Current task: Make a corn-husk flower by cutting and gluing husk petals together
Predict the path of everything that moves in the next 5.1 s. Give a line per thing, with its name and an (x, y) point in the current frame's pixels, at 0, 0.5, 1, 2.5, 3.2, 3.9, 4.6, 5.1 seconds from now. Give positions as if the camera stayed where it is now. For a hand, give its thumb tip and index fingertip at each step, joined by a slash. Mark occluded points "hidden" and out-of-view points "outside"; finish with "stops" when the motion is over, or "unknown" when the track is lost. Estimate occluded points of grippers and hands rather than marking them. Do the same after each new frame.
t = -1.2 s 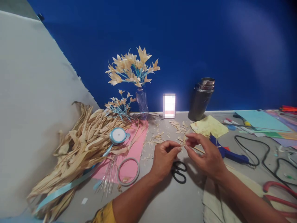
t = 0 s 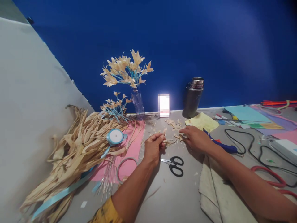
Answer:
small corn-husk petal piece: (165, 131) (165, 132) (164, 132) (160, 127) (167, 130) (171, 135) (173, 140) (180, 120)
blue hot glue gun: (223, 147) (223, 147) (223, 147) (223, 147) (223, 147) (223, 147) (223, 147) (216, 142)
left hand: (166, 136)/(164, 135) (167, 136)/(164, 135) (166, 135)/(163, 136) (163, 133)/(160, 134) (168, 135)/(165, 136) (171, 137)/(167, 139) (172, 137)/(168, 139) (182, 123)/(177, 125)
right hand: (185, 140)/(179, 137) (183, 126)/(182, 126) (183, 128)/(182, 126) (169, 116)/(168, 119) (174, 135)/(173, 133) (175, 135)/(174, 133) (174, 139)/(177, 144) (222, 141)/(214, 138)

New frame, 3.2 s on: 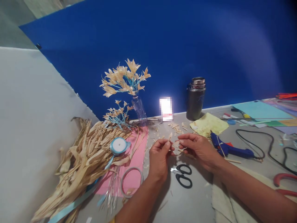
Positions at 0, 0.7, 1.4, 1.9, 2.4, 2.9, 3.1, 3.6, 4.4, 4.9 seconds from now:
small corn-husk petal piece: (170, 136) (175, 141) (178, 147) (183, 124) (191, 122) (201, 119) (202, 119) (200, 117) stops
blue hot glue gun: (227, 149) (227, 149) (227, 149) (229, 147) (229, 143) (232, 127) (230, 128) (229, 128) (228, 130) (228, 130)
left hand: (171, 142)/(169, 143) (174, 143)/(171, 145) (175, 144)/(172, 146) (186, 128)/(181, 130) (192, 121)/(188, 123) (202, 120)/(199, 122) (203, 120)/(200, 122) (203, 119)/(198, 122) stops
right hand: (178, 141)/(178, 139) (179, 141)/(178, 139) (178, 146)/(183, 151) (234, 145)/(225, 141) (236, 150)/(225, 143) (229, 132)/(224, 140) (227, 133)/(226, 141) (225, 134)/(229, 143) unknown

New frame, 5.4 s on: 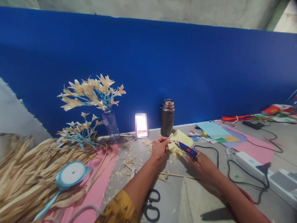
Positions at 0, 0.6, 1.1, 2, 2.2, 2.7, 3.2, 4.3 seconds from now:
small corn-husk petal piece: (170, 136) (170, 134) (181, 142) (172, 148) (153, 162) (139, 172) (146, 179) (156, 186)
blue hot glue gun: (189, 151) (190, 157) (192, 166) stops
left hand: (173, 139)/(170, 141) (171, 137)/(169, 138) (181, 137)/(178, 139) (170, 150)/(166, 150) (152, 165)/(150, 164) (139, 174)/(138, 174) (143, 179)/(146, 180) (150, 187)/(153, 186)
right hand: (187, 155)/(182, 152) (193, 162)/(191, 163) (181, 144)/(183, 144) (178, 146)/(177, 150) (171, 155)/(172, 154) (169, 157)/(168, 156) (170, 159)/(168, 160) (159, 176)/(158, 181)

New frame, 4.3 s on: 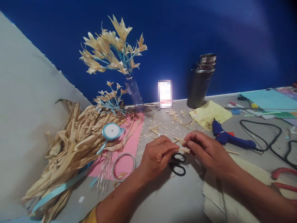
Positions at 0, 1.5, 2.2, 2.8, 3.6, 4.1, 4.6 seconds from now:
small corn-husk petal piece: (184, 149) (182, 149) (181, 145) (184, 149) (182, 148) (184, 143) (184, 145)
left hand: (178, 150)/(181, 149) (176, 148)/(177, 147) (178, 146)/(174, 145) (184, 151)/(180, 152) (178, 148)/(181, 151) (172, 139)/(171, 133) (164, 136)/(168, 146)
right hand: (187, 141)/(185, 146) (189, 145)/(181, 142) (188, 145)/(183, 147) (187, 149)/(185, 153) (185, 148)/(182, 145) (186, 142)/(186, 145) (186, 144)/(186, 146)

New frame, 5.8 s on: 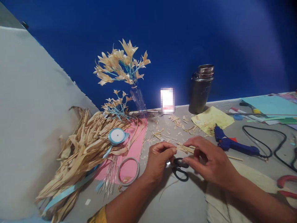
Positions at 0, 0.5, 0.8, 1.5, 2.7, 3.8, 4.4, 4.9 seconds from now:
small corn-husk petal piece: (182, 149) (183, 152) (183, 152) (183, 154) (174, 145) (182, 151) (181, 157) (183, 157)
left hand: (177, 149)/(176, 151) (182, 153)/(179, 154) (182, 152)/(178, 151) (179, 152)/(176, 150) (169, 140)/(168, 142) (178, 150)/(175, 150) (176, 152)/(177, 153) (178, 152)/(177, 155)
right hand: (185, 157)/(184, 148) (188, 154)/(189, 160) (188, 154)/(189, 159) (186, 152)/(188, 158) (191, 152)/(191, 157) (188, 147)/(192, 159) (192, 153)/(184, 143) (191, 152)/(186, 149)

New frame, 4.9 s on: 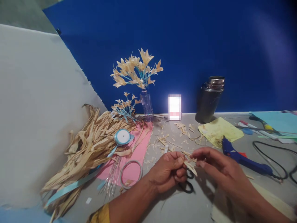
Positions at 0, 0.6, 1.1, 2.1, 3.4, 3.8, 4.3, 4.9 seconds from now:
small corn-husk petal piece: (190, 166) (191, 162) (195, 173) (199, 170) (197, 166) (198, 166) (199, 164) (198, 166)
left hand: (186, 161)/(184, 163) (185, 158)/(188, 158) (193, 172)/(193, 171) (199, 178)/(194, 167) (186, 165)/(188, 170) (187, 166)/(187, 171) (191, 167)/(189, 168) (197, 168)/(190, 167)
right hand: (198, 162)/(193, 158) (197, 164)/(197, 171) (196, 167)/(197, 175) (195, 161)/(198, 170) (193, 156)/(197, 166) (194, 157)/(198, 167) (197, 153)/(200, 164) (193, 159)/(197, 168)

